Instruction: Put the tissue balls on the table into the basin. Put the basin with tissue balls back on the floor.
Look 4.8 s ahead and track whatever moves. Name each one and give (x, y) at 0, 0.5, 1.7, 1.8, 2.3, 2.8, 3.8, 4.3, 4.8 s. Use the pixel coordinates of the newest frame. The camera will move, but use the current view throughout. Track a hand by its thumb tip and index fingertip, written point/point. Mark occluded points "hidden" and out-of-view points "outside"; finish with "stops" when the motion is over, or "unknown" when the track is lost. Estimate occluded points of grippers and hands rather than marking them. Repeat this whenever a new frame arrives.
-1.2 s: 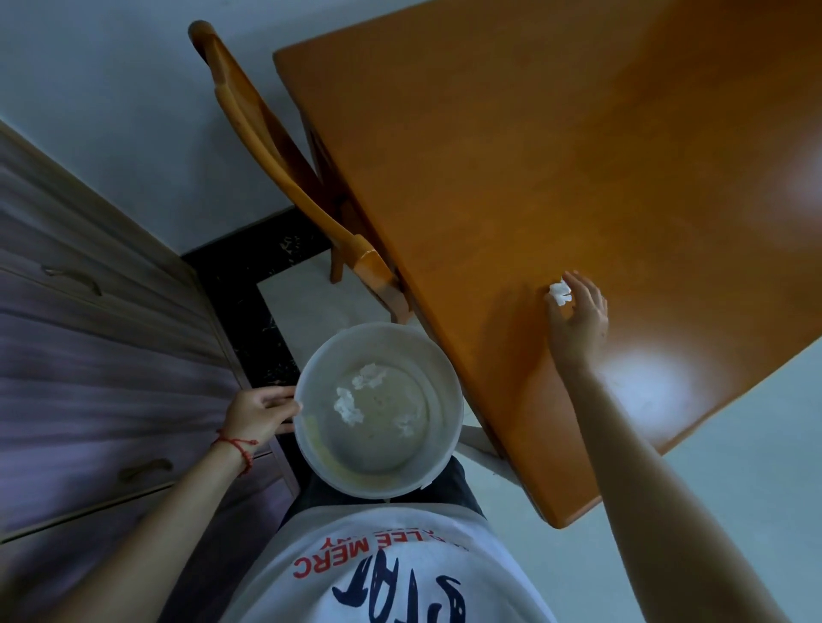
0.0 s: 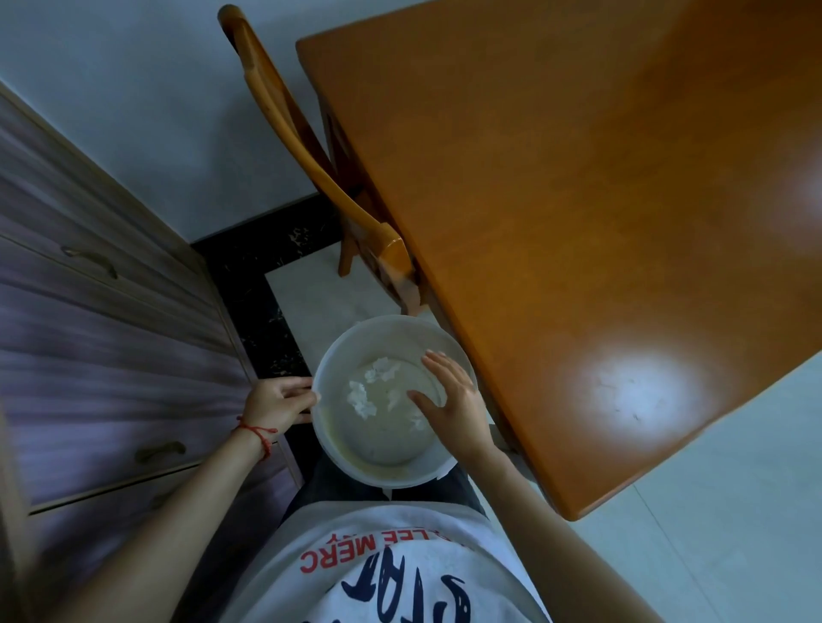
translucent plastic basin: (393, 402) (373, 411) (418, 536) (421, 549) (482, 616) outside (607, 526) (558, 481) (543, 455)
left hand: (319, 395)/(319, 380) (295, 409)/(296, 392) (330, 570)/(321, 544) (332, 578)/(326, 552) (399, 600)/(393, 571) outside/(535, 589) (561, 503)/(549, 485) (525, 464)/(518, 449) (511, 440)/(506, 429)
right hand: (408, 389)/(421, 354) (451, 395)/(461, 374) (497, 489)/(492, 466) (503, 509)/(498, 486) (578, 619)/(573, 596) outside (665, 546)/(660, 535) (601, 497)/(599, 490) (580, 473)/(580, 466)

